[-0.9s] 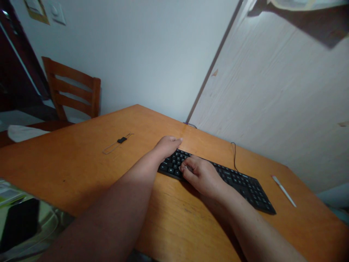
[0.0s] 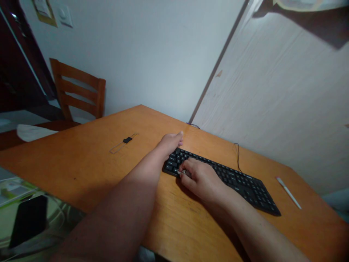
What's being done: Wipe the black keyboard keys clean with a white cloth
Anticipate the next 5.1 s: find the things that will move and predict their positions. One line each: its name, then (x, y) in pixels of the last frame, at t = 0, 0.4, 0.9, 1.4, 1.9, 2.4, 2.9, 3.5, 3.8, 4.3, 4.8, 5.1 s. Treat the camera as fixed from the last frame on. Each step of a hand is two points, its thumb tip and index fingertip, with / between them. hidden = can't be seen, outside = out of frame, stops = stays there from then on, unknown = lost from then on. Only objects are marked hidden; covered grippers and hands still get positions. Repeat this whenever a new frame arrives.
small white cloth: (183, 172) (187, 167) (180, 163) (176, 161) (177, 165) (172, 165) (180, 157) (175, 156) (181, 153) (180, 153) (189, 149) (183, 152)
left hand: (184, 132)/(184, 141) (176, 124)/(182, 136) (171, 123)/(182, 136) (170, 124)/(182, 135) stops
right hand: (185, 174)/(182, 174) (188, 169)/(184, 169) (179, 165)/(176, 166) (177, 164)/(175, 166) (176, 169)/(173, 171) (174, 167)/(173, 171) (176, 159)/(177, 162) (174, 158)/(173, 160) (179, 155)/(178, 157) (177, 156)/(176, 158) (186, 150)/(184, 150) (180, 153)/(179, 154)

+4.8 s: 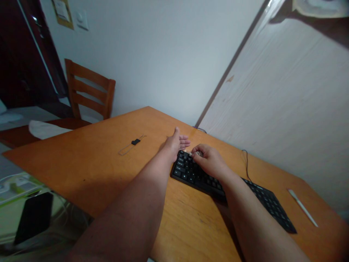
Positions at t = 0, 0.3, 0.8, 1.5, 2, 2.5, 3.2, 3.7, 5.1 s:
small white cloth: (197, 154) (191, 157) (187, 153) (194, 152) (196, 154) (195, 157) (198, 159) (198, 165) (207, 170)
left hand: (176, 128)/(189, 138) (176, 128)/(189, 138) (176, 128)/(189, 138) (178, 128)/(190, 139) (181, 129)/(190, 141) (182, 130)/(190, 142) (184, 130)/(191, 142) stops
right hand: (194, 155)/(192, 155) (188, 158)/(186, 159) (185, 156)/(183, 156) (190, 153)/(189, 154) (194, 155)/(193, 155) (194, 158)/(191, 159) (197, 164)/(193, 165) (198, 172)/(194, 173) (208, 178)/(206, 178)

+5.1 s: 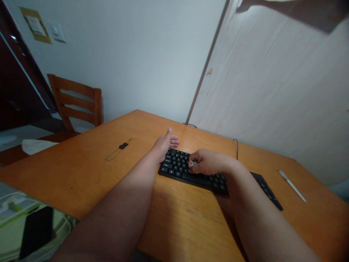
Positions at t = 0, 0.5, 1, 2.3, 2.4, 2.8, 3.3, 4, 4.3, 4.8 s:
small white cloth: (193, 164) (187, 151) (186, 156) (191, 152) (191, 152) (191, 157) (195, 163) (198, 151) (195, 154) (198, 160)
right hand: (194, 171)/(193, 171) (185, 152)/(184, 153) (186, 159)/(184, 161) (188, 154)/(187, 156) (188, 154)/(188, 157) (190, 160)/(189, 163) (193, 168)/(193, 170) (195, 153)/(195, 155) (193, 155)/(192, 156) (196, 164)/(194, 165)

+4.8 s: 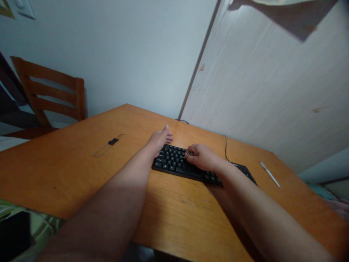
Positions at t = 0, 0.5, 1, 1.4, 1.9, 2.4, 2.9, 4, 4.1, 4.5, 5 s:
small white cloth: (190, 154) (193, 162) (200, 157) (204, 159) (201, 149) (200, 146) (204, 149) (203, 148) (201, 150) (195, 154) (198, 160)
left hand: (168, 124)/(173, 136) (169, 125)/(173, 135) (177, 128)/(177, 134) (201, 146)/(197, 153) (198, 142)/(194, 147) (198, 140)/(196, 142) (199, 144)/(200, 146) (195, 148)/(190, 142) (196, 158)/(188, 143) (191, 180)/(188, 148) unknown
right hand: (189, 158)/(187, 159) (193, 166)/(190, 166) (196, 157)/(194, 158) (201, 148)/(201, 150) (196, 152)/(197, 150) (199, 147)/(198, 151) (202, 144)/(200, 151) (200, 148)/(199, 150) (199, 150)/(198, 151) (194, 155)/(193, 155) (199, 163)/(196, 162)

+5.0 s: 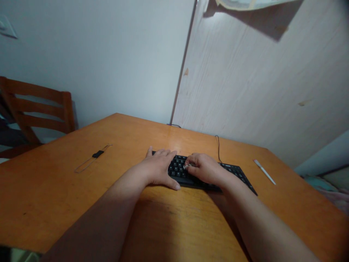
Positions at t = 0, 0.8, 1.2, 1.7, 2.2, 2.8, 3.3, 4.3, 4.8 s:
small white cloth: (188, 166) (186, 170) (193, 161) (187, 158) (192, 162) (195, 169) (198, 172) (193, 159) (198, 165)
right hand: (190, 169)/(187, 168) (188, 174)/(187, 175) (192, 163)/(192, 165) (186, 158)/(186, 158) (191, 164)/(190, 165) (194, 172)/(194, 175) (200, 179)/(199, 182) (192, 160)/(191, 160) (197, 168)/(196, 170)

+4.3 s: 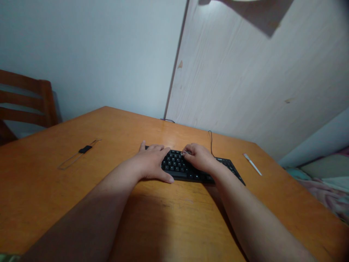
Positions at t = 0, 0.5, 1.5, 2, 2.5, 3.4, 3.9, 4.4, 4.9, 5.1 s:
small white cloth: (186, 154) (192, 159) (196, 168) (195, 173) (194, 153) (196, 161) (200, 166) (200, 166) (200, 172) (204, 171)
right hand: (185, 154)/(184, 154) (190, 163)/(189, 164) (196, 172)/(195, 173) (195, 177)/(194, 178) (192, 154)/(192, 155) (196, 165)/(195, 166) (200, 170)/(198, 171) (198, 169)/(198, 171) (201, 176)/(199, 177) (201, 174)/(201, 175)

